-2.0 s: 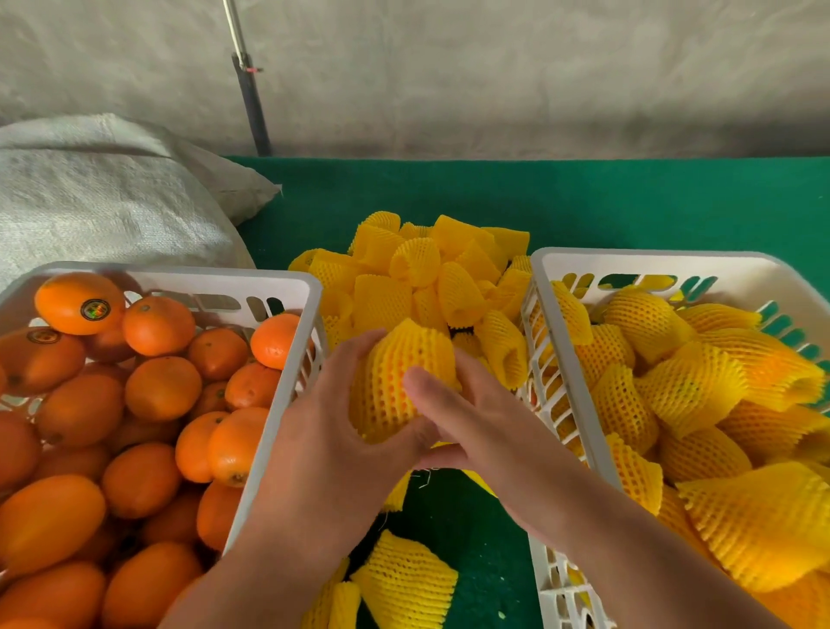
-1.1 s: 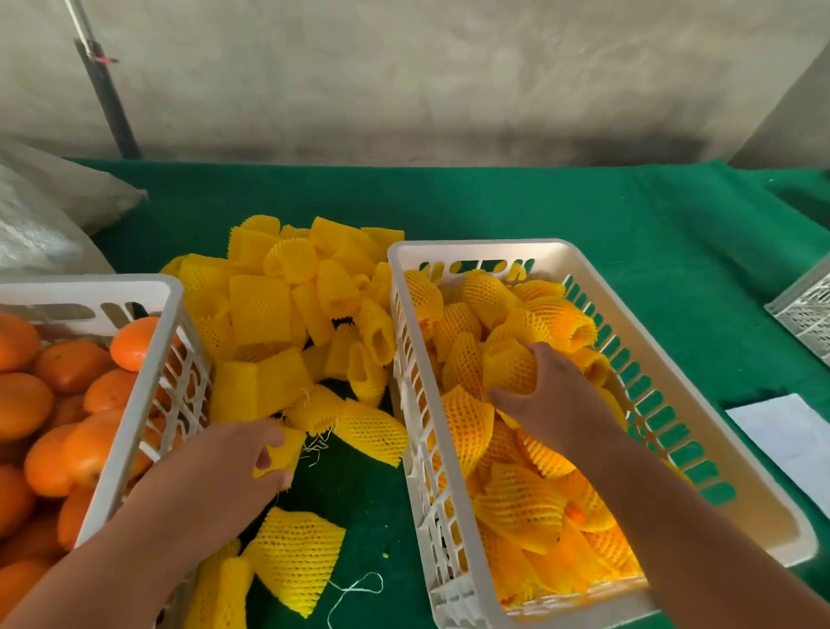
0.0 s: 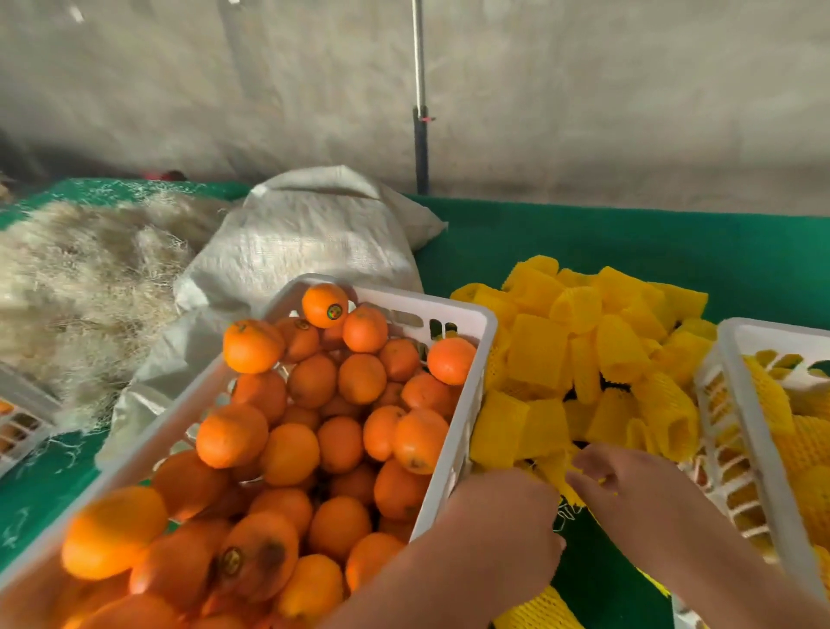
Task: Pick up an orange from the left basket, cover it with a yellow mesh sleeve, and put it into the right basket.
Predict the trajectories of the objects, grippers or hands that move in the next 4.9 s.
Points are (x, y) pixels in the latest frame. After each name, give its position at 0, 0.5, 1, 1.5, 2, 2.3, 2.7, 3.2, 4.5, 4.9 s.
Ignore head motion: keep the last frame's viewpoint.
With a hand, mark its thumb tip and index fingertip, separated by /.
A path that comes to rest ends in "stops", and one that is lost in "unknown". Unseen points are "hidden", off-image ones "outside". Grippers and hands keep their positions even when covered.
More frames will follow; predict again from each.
orange with sticker: (324, 305) (329, 301) (335, 297) (555, 374) (546, 425) (544, 412) (549, 422) (555, 437) (562, 504) (574, 511)
yellow mesh sleeve: (667, 415) (667, 415) (667, 415) (667, 415) (667, 415) (667, 415) (661, 418) (607, 412) (581, 451) (594, 463)
left hand: (558, 523)/(536, 510) (369, 315)/(364, 270) (327, 312)/(331, 276) (580, 406)/(573, 337) (556, 443)/(566, 378) (542, 441)/(558, 391) (545, 454)/(559, 391) (576, 476)/(565, 407) (562, 533)/(589, 478) (570, 533)/(604, 483)
right hand: (565, 467)/(567, 465) (556, 465)/(558, 454) (548, 450)/(550, 435) (561, 467)/(563, 467) (584, 479)/(594, 455) (600, 494)/(603, 473) (614, 444)/(615, 437) (643, 404)/(672, 393) (599, 413)/(592, 432) (614, 432)/(595, 432)

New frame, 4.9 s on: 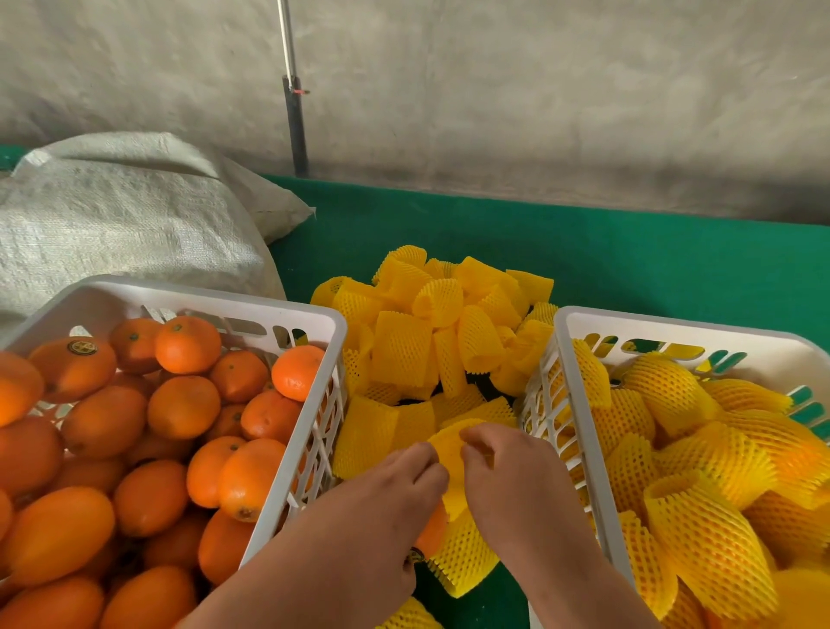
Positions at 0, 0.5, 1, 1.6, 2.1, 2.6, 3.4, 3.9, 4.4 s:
orange with sticker: (428, 529) (413, 492) (405, 458) (417, 434) (389, 407) (395, 403) (424, 415) (466, 405) (418, 421)
yellow mesh sleeve: (454, 464) (453, 440) (431, 406) (445, 395) (430, 406) (419, 424) (438, 395) (448, 385) (412, 402)
left hand: (424, 555)/(457, 493) (443, 545)/(430, 463) (463, 455)/(415, 434) (460, 451)/(421, 420) (430, 432)/(376, 376) (431, 445)/(384, 370) (438, 456)/(417, 375) (439, 458)/(460, 411) (420, 398)/(428, 365)
right hand: (465, 437)/(449, 437) (459, 468)/(471, 379) (414, 495)/(430, 380) (404, 463)/(448, 358) (413, 481)/(401, 371) (462, 409)/(461, 415) (406, 448)/(439, 352) (446, 412)/(487, 341) (392, 466)/(429, 360)

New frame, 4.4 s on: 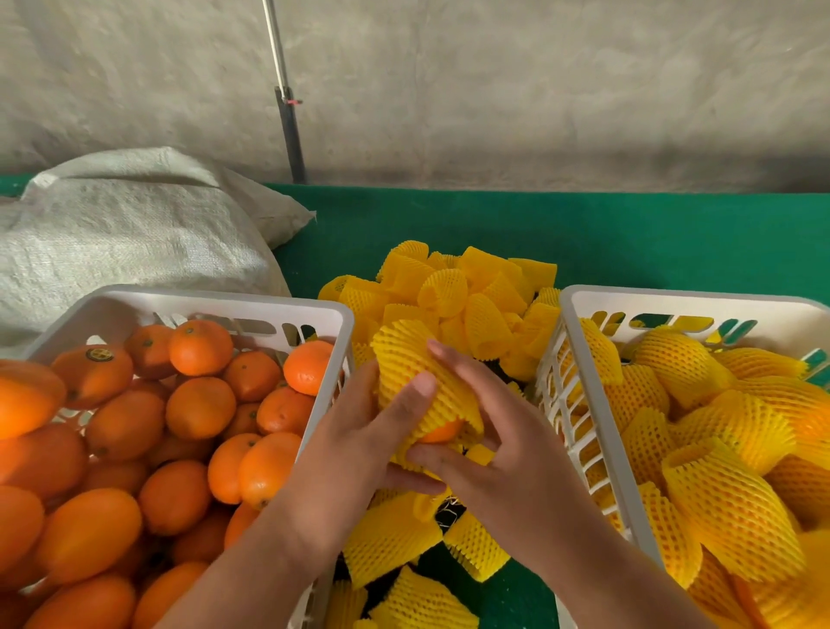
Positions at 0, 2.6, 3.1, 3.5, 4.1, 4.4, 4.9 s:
orange with sticker: (431, 399) (623, 417) stops
yellow mesh sleeve: (423, 383) (622, 413) stops
orange with sticker: (16, 534) (16, 534) (16, 534) (16, 534) outside (206, 461) (352, 493)
left hand: (431, 374)/(436, 345) outside/(261, 498) outside/(229, 545) (84, 545)/(54, 487) (20, 538)/outside (184, 484)/(139, 427) (310, 498)/(338, 466)
right hand: (408, 443)/(438, 338) (670, 434)/(691, 391) (559, 531)/(591, 462) (551, 524)/(590, 472) (537, 520)/(584, 473) (532, 516)/(581, 472) (535, 511)/(586, 459)

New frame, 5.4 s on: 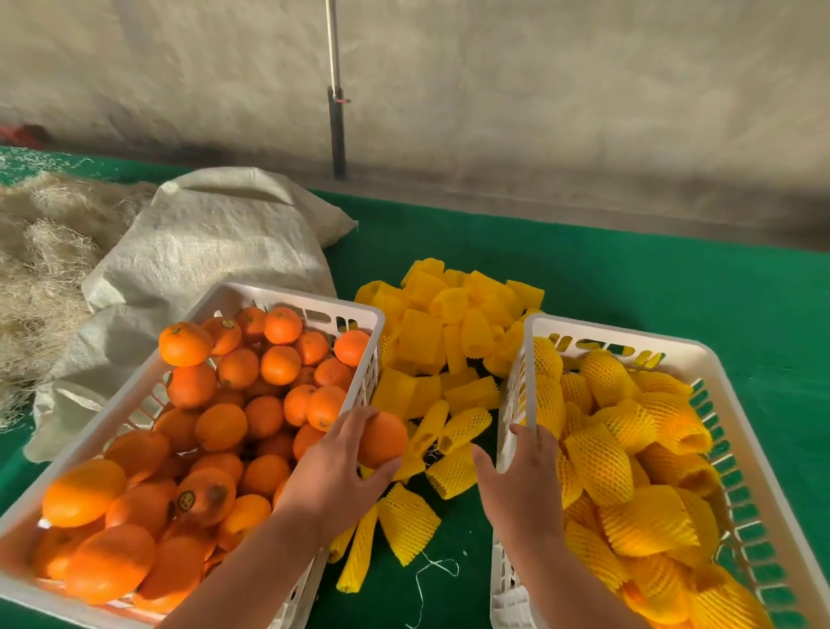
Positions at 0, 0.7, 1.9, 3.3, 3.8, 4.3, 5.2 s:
orange with sticker: (381, 440) (386, 443) (441, 559) (447, 567) (443, 543) (450, 571) (409, 507)
yellow mesh sleeve: (463, 429) (466, 423) (479, 468) (462, 450) (462, 463) (459, 462) (428, 461)
left hand: (404, 461)/(381, 408) (405, 465)/(387, 414) (460, 611)/(476, 489) (478, 576)/(452, 520) (475, 523)/(439, 513) (474, 559)/(449, 516) (424, 511)/(390, 470)
right hand: (474, 444)/(508, 421) (436, 464)/(438, 444) (492, 495)/(478, 446) (466, 495)/(468, 435) (437, 536)/(456, 472) (423, 548)/(459, 465) (411, 596)/(422, 513)

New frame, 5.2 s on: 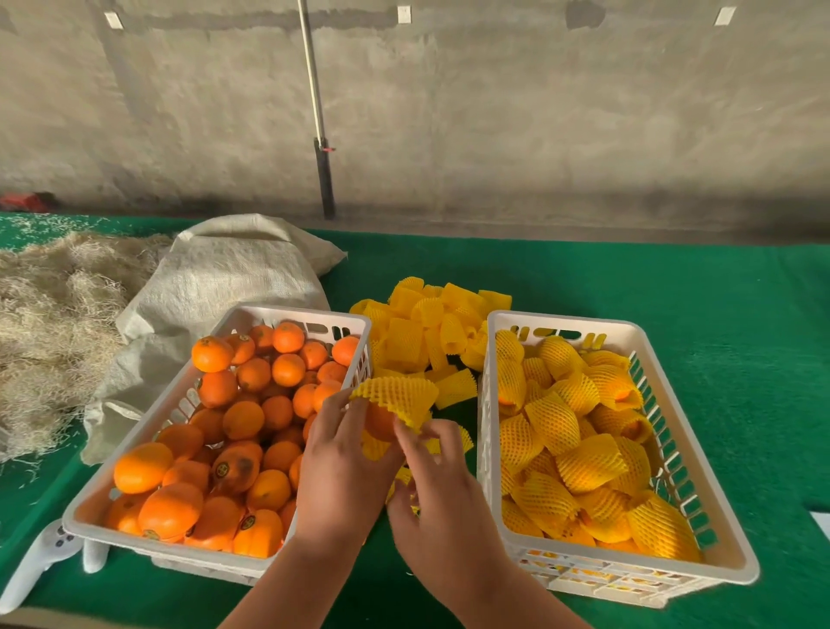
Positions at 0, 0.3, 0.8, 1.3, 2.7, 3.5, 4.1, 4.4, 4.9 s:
orange with sticker: (384, 418) (402, 422) (428, 404) (410, 435) (627, 414) (611, 421) stops
yellow mesh sleeve: (398, 397) (412, 406) (429, 397) (410, 431) (627, 410) (611, 418) stops
orange with dark blemish: (236, 468) (236, 468) (236, 468) (236, 468) (236, 468) (236, 468) (266, 445) (281, 433) (305, 415)
left hand: (398, 432)/(374, 408) (405, 449)/(381, 419) (429, 445)/(409, 408) (413, 417)/(408, 411) (319, 473)/(325, 458) (322, 471)/(325, 458) (232, 475)/(226, 451) (253, 471)/(245, 441) (327, 424)/(299, 390)
right hand: (390, 481)/(392, 420) (396, 433)/(465, 359) (403, 404)/(445, 375) (383, 464)/(419, 387) (605, 410)/(648, 401) (480, 476)/(497, 426) (479, 487)/(488, 431) (479, 487)/(491, 435) (478, 484)/(494, 429)

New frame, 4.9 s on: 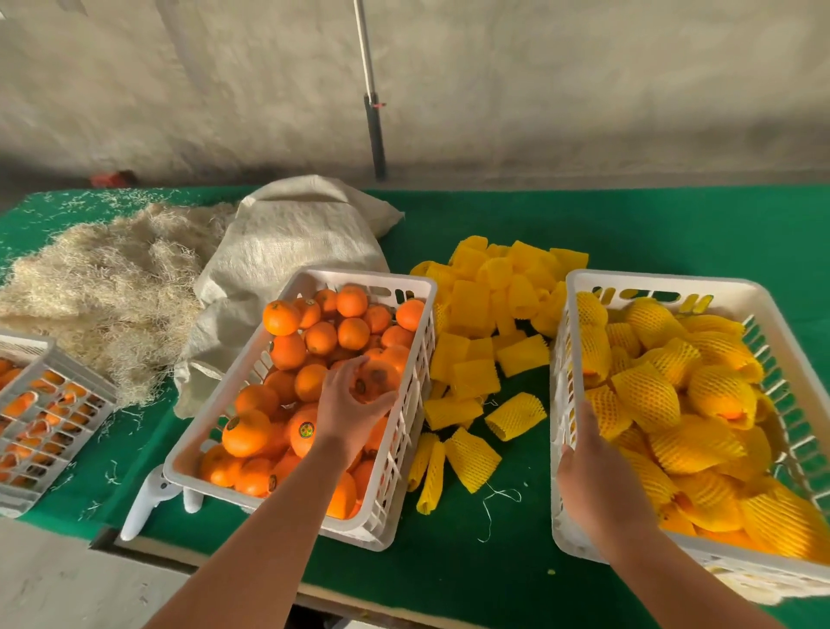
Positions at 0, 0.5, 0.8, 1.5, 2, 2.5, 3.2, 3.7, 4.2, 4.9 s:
orange with dark blemish: (376, 380) (420, 386) (448, 413) (440, 408) (440, 409) (446, 404) (473, 310) (482, 318) (476, 322) (466, 320)
yellow mesh sleeve: (475, 379) (475, 379) (475, 379) (475, 379) (476, 347) (484, 350) (495, 314) (491, 305) (482, 309) (484, 325)
left hand: (398, 390)/(368, 355) (439, 410)/(413, 359) (465, 438)/(449, 384) (456, 435)/(444, 388) (454, 441)/(444, 395) (469, 434)/(455, 393) (466, 291)/(485, 309) (495, 313)/(477, 304) (487, 318)/(479, 311) (476, 301)/(472, 315)
right hand: (561, 459)/(582, 401) (561, 456)/(583, 400) (560, 458)/(581, 397) (502, 392)/(492, 375) (460, 363)/(467, 373) (484, 347)/(497, 345) (494, 328)/(484, 309) (475, 336)/(488, 294) (471, 340)/(475, 312) (475, 341)/(474, 310)

